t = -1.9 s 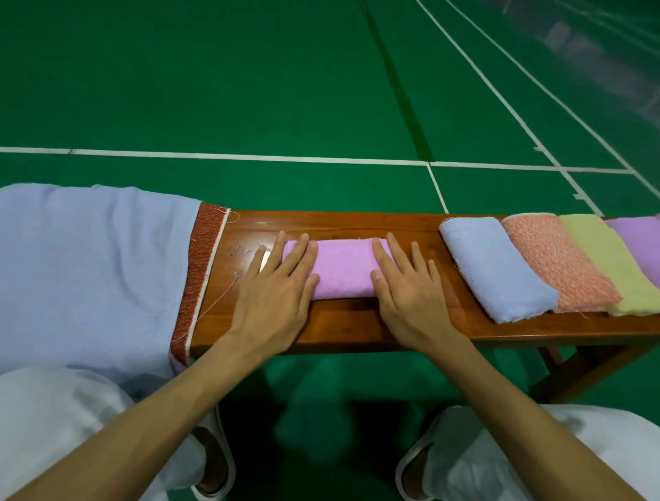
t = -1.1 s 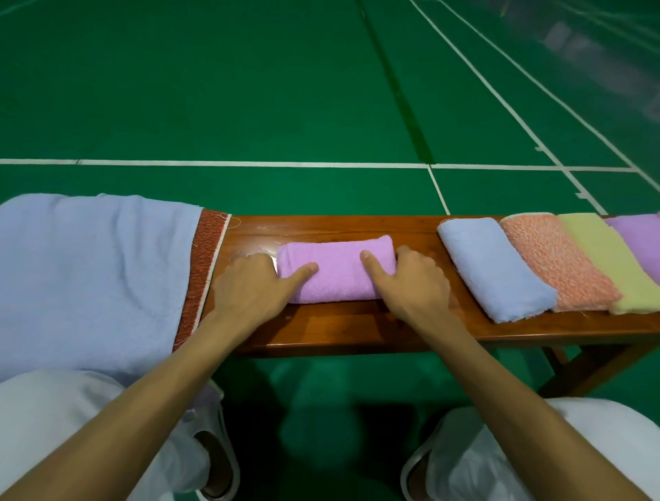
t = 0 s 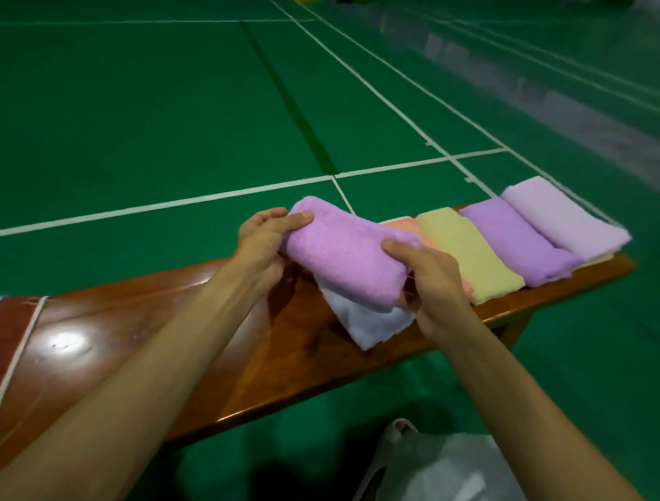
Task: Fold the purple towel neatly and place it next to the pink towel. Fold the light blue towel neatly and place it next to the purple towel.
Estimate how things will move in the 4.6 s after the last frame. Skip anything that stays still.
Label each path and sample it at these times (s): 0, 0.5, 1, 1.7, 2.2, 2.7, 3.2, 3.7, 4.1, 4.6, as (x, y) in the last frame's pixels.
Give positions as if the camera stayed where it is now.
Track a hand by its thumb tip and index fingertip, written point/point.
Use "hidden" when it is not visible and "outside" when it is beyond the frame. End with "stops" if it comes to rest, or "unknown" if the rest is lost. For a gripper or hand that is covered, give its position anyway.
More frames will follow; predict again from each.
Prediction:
purple towel: (349, 251) (497, 217) (527, 234) (488, 212) stops
light blue towel: outside outside outside outside outside outside outside outside (129, 386) (191, 362)
left hand: (315, 219)/(295, 214) (481, 181)/(461, 176) (528, 194)/(500, 180) (486, 235)/(464, 194) (243, 277)/(223, 223) outside outside outside (10, 352)/(19, 363) (70, 371)/(60, 392)
right hand: (386, 245)/(387, 249) (543, 213)/(542, 220) (602, 197)/(603, 204) (516, 203)/(518, 172) (248, 270)/(263, 217) outside outside (38, 331)/(38, 332) (245, 283)/(254, 296) (288, 283)/(290, 262)

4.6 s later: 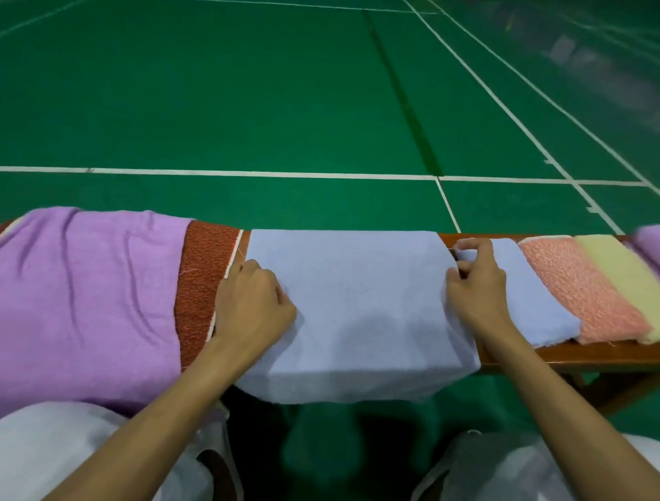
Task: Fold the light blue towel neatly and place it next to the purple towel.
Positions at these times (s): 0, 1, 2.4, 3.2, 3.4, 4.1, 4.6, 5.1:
light blue towel: (356, 313) (345, 314) (351, 315) (346, 275) (346, 171) (342, 305) (345, 309) (345, 309)
left hand: (275, 292)/(268, 305) (284, 273)/(262, 253) (247, 280)/(241, 267) (246, 184)/(239, 179) (219, 131)/(210, 122) (220, 377)/(217, 371) (273, 290)/(279, 292) (334, 298)/(317, 252)
right hand: (451, 269)/(458, 250) (412, 270)/(421, 251) (452, 285)/(446, 268) (453, 181)/(452, 178) (502, 137)/(505, 132) (457, 352)/(452, 361) (425, 307)/(427, 318) (345, 288)/(346, 253)

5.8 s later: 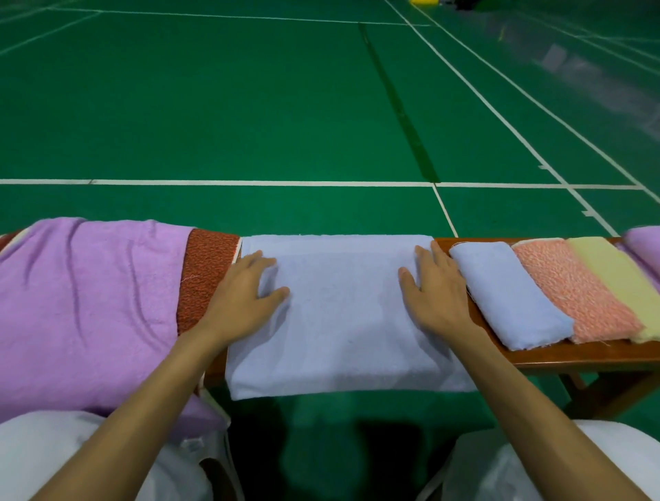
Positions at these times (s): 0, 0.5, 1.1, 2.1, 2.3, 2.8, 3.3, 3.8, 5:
light blue towel: (345, 313) (346, 310) (353, 311) (362, 263) (361, 224) (347, 294) (347, 294) (347, 294) (380, 296)
left hand: (286, 287)/(271, 256) (260, 277)/(253, 274) (263, 274)/(259, 241) (244, 215)/(246, 216) (235, 249)/(235, 236) (289, 274)/(279, 269) (313, 281)/(298, 247) (299, 292)/(274, 260) (300, 263)/(317, 263)
right hand: (405, 267)/(419, 247) (424, 266)/(432, 274) (431, 261)/(436, 231) (487, 214)/(477, 208) (485, 241)/(476, 227) (423, 265)/(431, 254) (354, 288)/(367, 249) (402, 282)/(423, 242) (441, 244)/(466, 200)

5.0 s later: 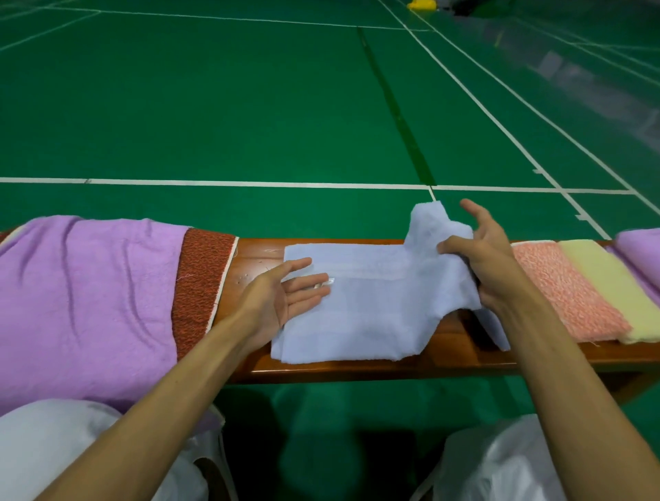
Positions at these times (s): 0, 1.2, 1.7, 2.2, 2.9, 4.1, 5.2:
light blue towel: (373, 294) (331, 301) (331, 301) (331, 301) (343, 312) (359, 290) (359, 290)
left hand: (296, 262)/(312, 263) (287, 272)/(279, 246) (338, 341)/(319, 267) (337, 363)/(330, 281) (304, 337)/(301, 337) (331, 289)/(303, 245) (329, 278)/(319, 251)
right hand: (435, 245)/(459, 202) (366, 263)/(389, 252) (341, 299)/(342, 259) (340, 323)/(352, 262) (386, 338)/(375, 334) (393, 265)/(417, 249) (397, 273)/(394, 247)

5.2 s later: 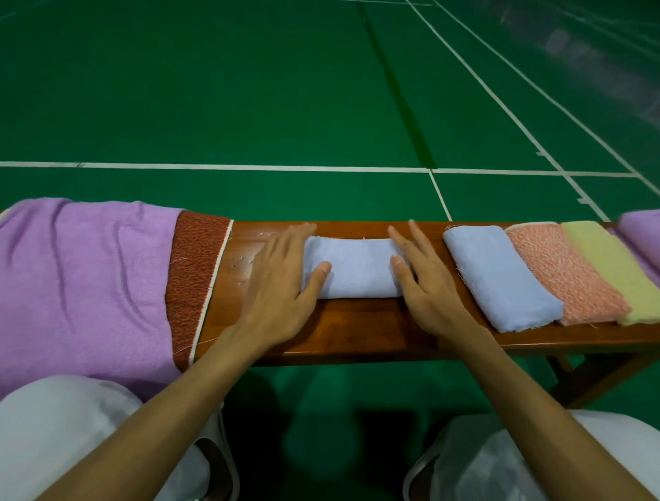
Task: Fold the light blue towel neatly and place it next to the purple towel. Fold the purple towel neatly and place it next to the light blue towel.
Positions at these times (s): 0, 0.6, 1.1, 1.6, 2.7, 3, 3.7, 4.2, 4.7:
light blue towel: (354, 268) (349, 275) (423, 252) (598, 249) (611, 252) stops
purple towel: (85, 292) (85, 292) (85, 292) (85, 292) (85, 292) (85, 292) (85, 292) (85, 292) (43, 320)
left hand: (325, 260)/(315, 234) (328, 261)/(303, 274) (384, 235)/(376, 232) (574, 210)/(521, 204) (653, 273)/(630, 237) (646, 274)/(630, 226) (255, 257)/(237, 234) outside outside
right hand: (395, 255)/(392, 229) (382, 251)/(389, 266) (450, 249)/(466, 232) (640, 265)/(642, 262) (653, 262)/outside outside (311, 263)/(315, 226) (147, 269)/(170, 261) (244, 248)/(242, 249)

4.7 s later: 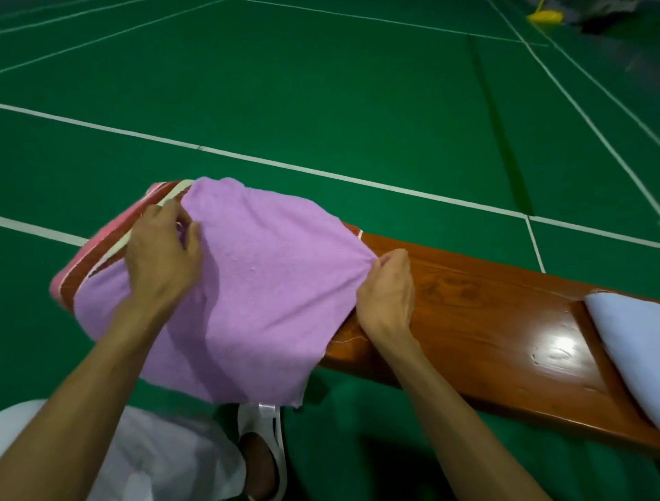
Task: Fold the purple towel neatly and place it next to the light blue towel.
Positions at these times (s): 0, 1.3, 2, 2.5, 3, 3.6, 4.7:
purple towel: (237, 289) (462, 337) (462, 337) (470, 343) (485, 345) (476, 326) (478, 318)
left hand: (193, 221)/(188, 228) (428, 299)/(400, 253) (395, 289)/(359, 269) (394, 285)/(384, 281) (371, 285)/(382, 267) (383, 226)/(387, 231) (371, 334)/(366, 340)
right hand: (383, 262)/(382, 263) (515, 319)/(523, 281) (553, 324)/(591, 313) (566, 324)/(576, 325) (622, 345)/(614, 317) (599, 273)/(589, 273) (586, 394)/(588, 404)

